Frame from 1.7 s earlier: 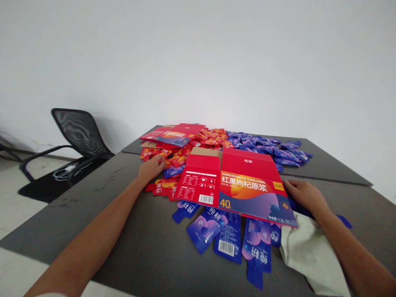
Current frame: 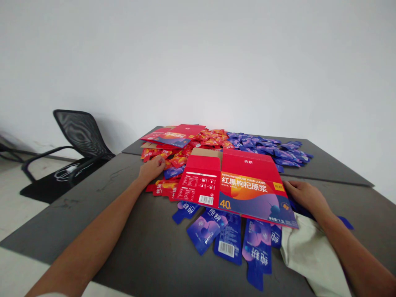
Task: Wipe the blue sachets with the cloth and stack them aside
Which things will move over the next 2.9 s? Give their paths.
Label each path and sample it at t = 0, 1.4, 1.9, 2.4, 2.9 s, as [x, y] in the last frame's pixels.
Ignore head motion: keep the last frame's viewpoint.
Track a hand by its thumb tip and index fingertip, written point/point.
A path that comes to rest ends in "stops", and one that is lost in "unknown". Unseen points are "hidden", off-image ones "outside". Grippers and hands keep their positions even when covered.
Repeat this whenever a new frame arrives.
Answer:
left hand: [163, 163]/[163, 163] [164, 162]/[163, 163] [164, 163]/[163, 163] [188, 166]/[182, 169] [189, 169]/[183, 167]
right hand: [282, 181]/[281, 187] [281, 181]/[281, 188] [281, 181]/[282, 188] [280, 176]/[278, 188] [268, 184]/[271, 188]

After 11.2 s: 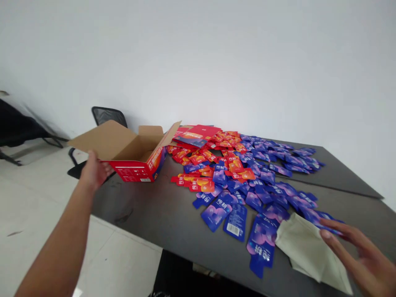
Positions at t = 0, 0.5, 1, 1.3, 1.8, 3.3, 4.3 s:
red printed cardboard box: [194, 134] [194, 134] [194, 134] [193, 134] [192, 135] [236, 110] [275, 170]
left hand: [92, 148]/[111, 158] [205, 194]/[198, 204] [210, 147]/[206, 142] [203, 146]/[200, 141] [202, 147]/[201, 143] [221, 128]/[225, 117] [218, 153]/[215, 149]

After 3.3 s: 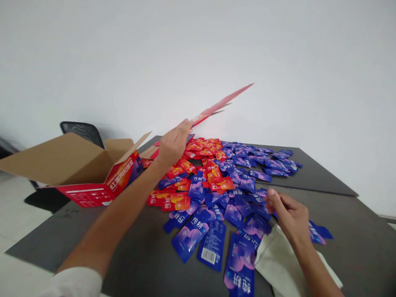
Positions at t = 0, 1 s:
red printed cardboard box: [201, 117] [245, 178]
left hand: [187, 136]/[191, 125] [186, 164]/[187, 159]
right hand: [269, 192]/[263, 199] [283, 188]/[277, 181]

